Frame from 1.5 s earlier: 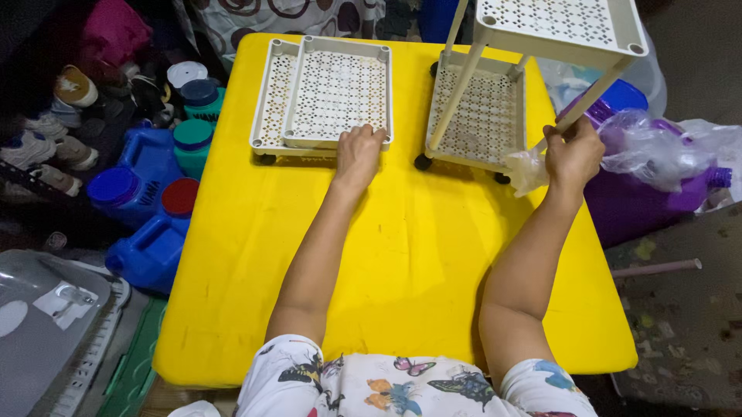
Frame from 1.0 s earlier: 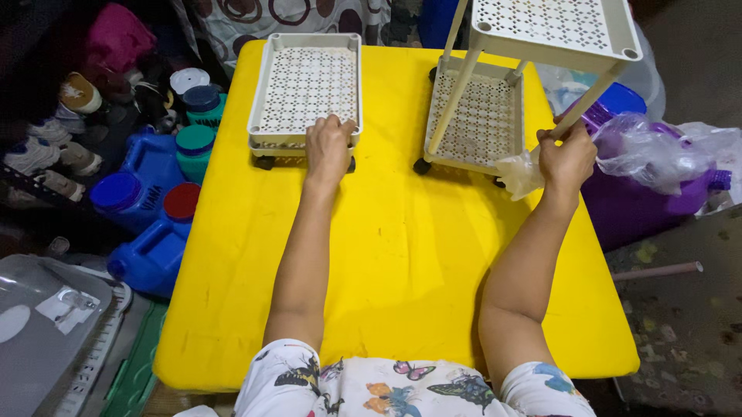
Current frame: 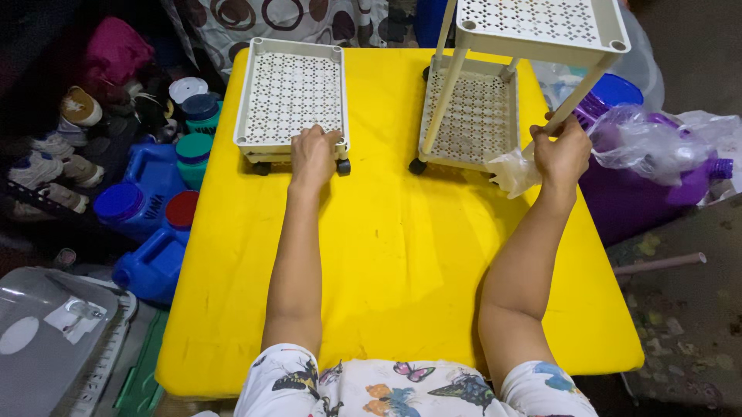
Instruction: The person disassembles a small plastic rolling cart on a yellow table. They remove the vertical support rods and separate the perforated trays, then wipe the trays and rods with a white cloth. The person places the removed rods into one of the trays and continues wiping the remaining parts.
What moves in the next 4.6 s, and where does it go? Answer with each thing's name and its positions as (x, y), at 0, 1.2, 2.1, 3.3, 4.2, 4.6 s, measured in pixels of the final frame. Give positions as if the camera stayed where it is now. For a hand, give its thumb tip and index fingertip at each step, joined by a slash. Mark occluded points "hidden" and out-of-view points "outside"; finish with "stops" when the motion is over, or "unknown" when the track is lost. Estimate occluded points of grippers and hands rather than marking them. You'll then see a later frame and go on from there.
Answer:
perforated plastic tray: (293, 95) (299, 96) (298, 98) (256, 54) (250, 67) (262, 74)
perforated tray with wheels: (278, 154) (278, 154) (278, 154) (328, 112) stops
white wiping cloth: (512, 173) (517, 174) (473, 171) (384, 172) (366, 164) (368, 167)
bunch of white rods: (334, 101) (334, 101) (334, 101) (334, 101) (330, 84) (327, 89)
left hand: (327, 150)/(339, 135) (418, 162)/(413, 136) (263, 131)/(239, 124) (237, 120)/(219, 105) (226, 113)/(208, 99) (230, 112)/(213, 98)
right hand: (535, 131)/(552, 118) (538, 132)/(550, 117) (488, 121)/(492, 118) (372, 131)/(372, 119) (348, 140)/(357, 129) (346, 149)/(360, 124)

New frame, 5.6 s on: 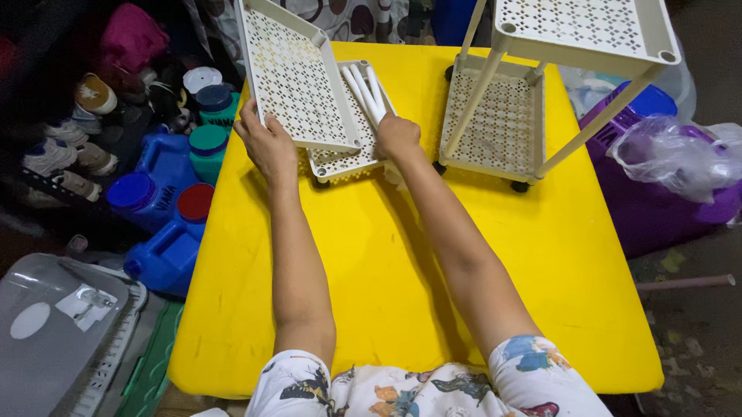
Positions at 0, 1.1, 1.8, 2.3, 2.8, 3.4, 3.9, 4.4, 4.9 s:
perforated plastic tray: (298, 81) (339, 104) (353, 101) (355, 98) (338, 94) (348, 99) (349, 101) (349, 95) (358, 94)
perforated tray with wheels: (354, 125) (354, 125) (354, 125) (380, 159) (364, 149) (359, 164) (359, 164) (365, 158) (365, 156)
white wiping cloth: (394, 175) (393, 172) (398, 181) (410, 182) (403, 189) (399, 180) (390, 175) (403, 183) (408, 176)
bunch of white rods: (365, 95) (362, 92) (379, 94) (379, 94) (379, 94) (380, 91) (357, 99) (391, 94) (391, 94)
left hand: (268, 116)/(251, 101) (321, 139)/(306, 134) (354, 155)/(333, 127) (369, 173)/(344, 140) (320, 155)/(316, 141) (336, 161)/(323, 151) (341, 169)/(323, 146) (337, 161)/(322, 143) (339, 146)/(323, 138)
right hand: (383, 147)/(391, 126) (372, 123)/(379, 89) (377, 145)/(375, 127) (402, 151)/(407, 137) (393, 152)/(393, 135) (392, 139)/(390, 122) (379, 137)/(388, 117) (394, 154)/(414, 129) (404, 147)/(412, 128)

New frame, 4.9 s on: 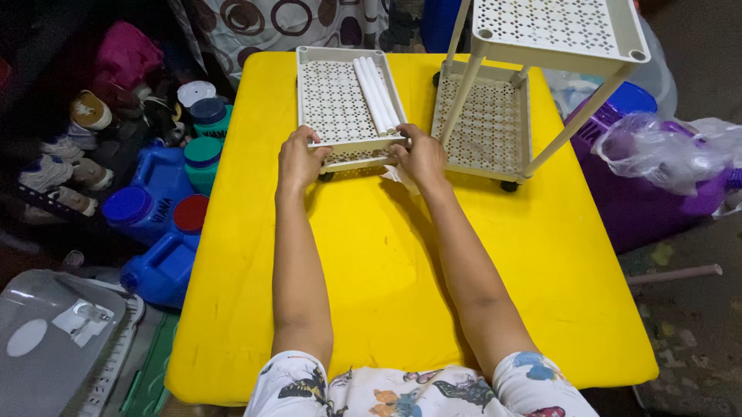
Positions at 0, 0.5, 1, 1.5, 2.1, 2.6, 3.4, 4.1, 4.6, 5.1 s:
two-tier plastic rolling cart: (514, 81) (514, 81) (514, 81) (514, 81) (509, 81) (501, 91) (508, 90) stops
white wiping cloth: (399, 177) (403, 185) (401, 195) (421, 194) (479, 193) (500, 182) (501, 165) (479, 151) (493, 148) (489, 150)
single white support rod: (458, 104) (458, 104) (458, 104) (458, 104) (452, 103) (438, 121) (455, 109) stops
left hand: (329, 150)/(313, 143) (326, 169)/(321, 152) (311, 155)/(305, 129) (317, 159)/(300, 124) (443, 152)/(432, 120) (428, 161)/(427, 149) (502, 194)/(498, 146) (469, 146)/(462, 128) (473, 153)/(470, 139) (482, 177)/(471, 130)
right hand: (393, 149)/(400, 129) (404, 155)/(410, 141) (392, 153)/(396, 133) (406, 157)/(412, 141) (474, 152)/(479, 148) (523, 133)/(521, 128) (552, 111)/(540, 122) (496, 137)/(506, 118) (497, 153)/(518, 106) (497, 135)/(509, 113)

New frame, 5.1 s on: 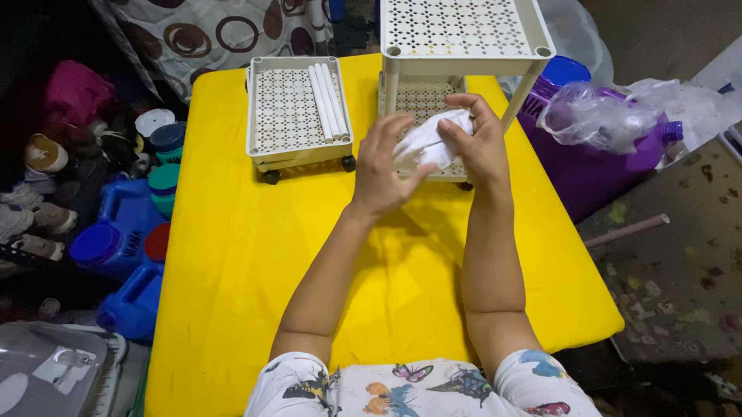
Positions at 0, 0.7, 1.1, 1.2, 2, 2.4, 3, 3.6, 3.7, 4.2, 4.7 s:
white wiping cloth: (432, 139) (414, 152) (412, 156) (410, 160) (412, 131) (416, 132) (419, 132) (492, 90) (502, 90) (499, 96) (499, 97)
single white support rod: (391, 101) (391, 101) (391, 101) (391, 101) (391, 101) (391, 101) (391, 101) (392, 120) stops
left hand: (429, 166)/(409, 122) (396, 153)/(415, 122) (381, 129)/(406, 123) (385, 132)/(404, 125) (403, 145)/(399, 121) (398, 137)/(397, 126) (393, 134)/(390, 122) (388, 74)/(403, 74) (388, 75)/(402, 77) (387, 71)/(405, 78) (383, 67)/(400, 84)
right hand: (440, 124)/(448, 101) (422, 145)/(431, 120) (420, 139)/(434, 130) (418, 145)/(430, 140) (419, 132)/(418, 123) (424, 133)/(435, 114) (430, 138)/(428, 121) (495, 103)/(503, 86) (505, 100)/(513, 88) (497, 99)/(508, 92) (499, 100)/(507, 91)

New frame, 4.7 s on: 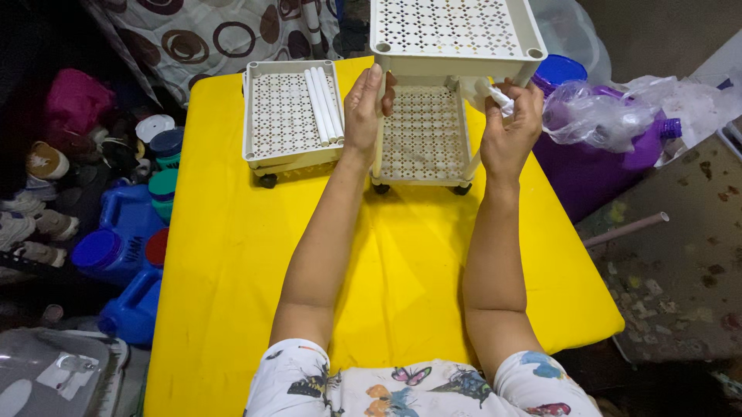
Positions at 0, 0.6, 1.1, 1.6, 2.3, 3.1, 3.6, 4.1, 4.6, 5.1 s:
single white support rod: (378, 120) (376, 124) (374, 122) (373, 120) (372, 115) (357, 111) (348, 131) (314, 187) (305, 189) (298, 190)
left hand: (374, 70)/(392, 86) (371, 87)/(388, 91) (385, 152)/(387, 140) (378, 165)/(376, 154) (387, 162)/(375, 153) (382, 161)/(371, 147) (317, 172)/(323, 160) (272, 194)/(275, 191) (264, 190)/(261, 188) (346, 177)/(343, 171)

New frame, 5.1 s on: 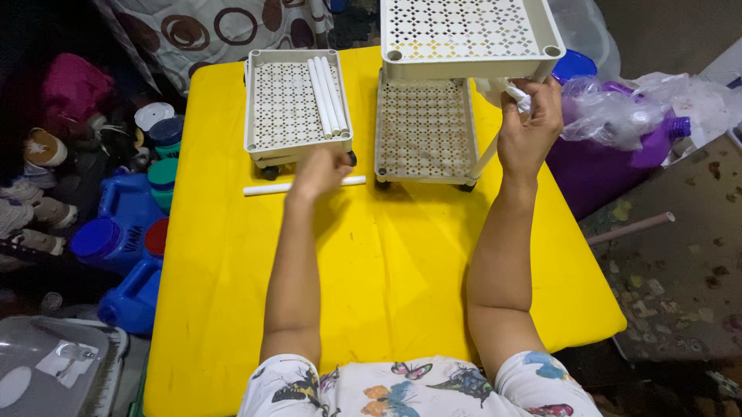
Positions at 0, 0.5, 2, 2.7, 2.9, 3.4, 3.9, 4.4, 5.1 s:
two-tier plastic rolling cart: (446, 80) (449, 78) (479, 79) (498, 97) (497, 98) (498, 99) (496, 97) (495, 100) (492, 103)
white wiping cloth: (507, 94) (508, 91) (422, 110) (409, 119) (408, 120) (409, 120) (409, 120) (429, 113) (464, 93)
left hand: (350, 171)/(347, 165) (393, 188)/(390, 169) (435, 188)/(420, 159) (404, 179)/(408, 161) (397, 174)/(397, 157) (398, 173)/(393, 154) (398, 170)/(392, 156) (392, 168)/(388, 153) (392, 154)/(391, 144)
right hand: (508, 96)/(515, 86) (508, 94)/(516, 84) (434, 121)/(439, 104) (418, 125)/(422, 109) (419, 125)/(422, 109) (420, 126)/(422, 108) (419, 125)/(423, 111) (445, 120)/(443, 105) (475, 102)/(480, 93)

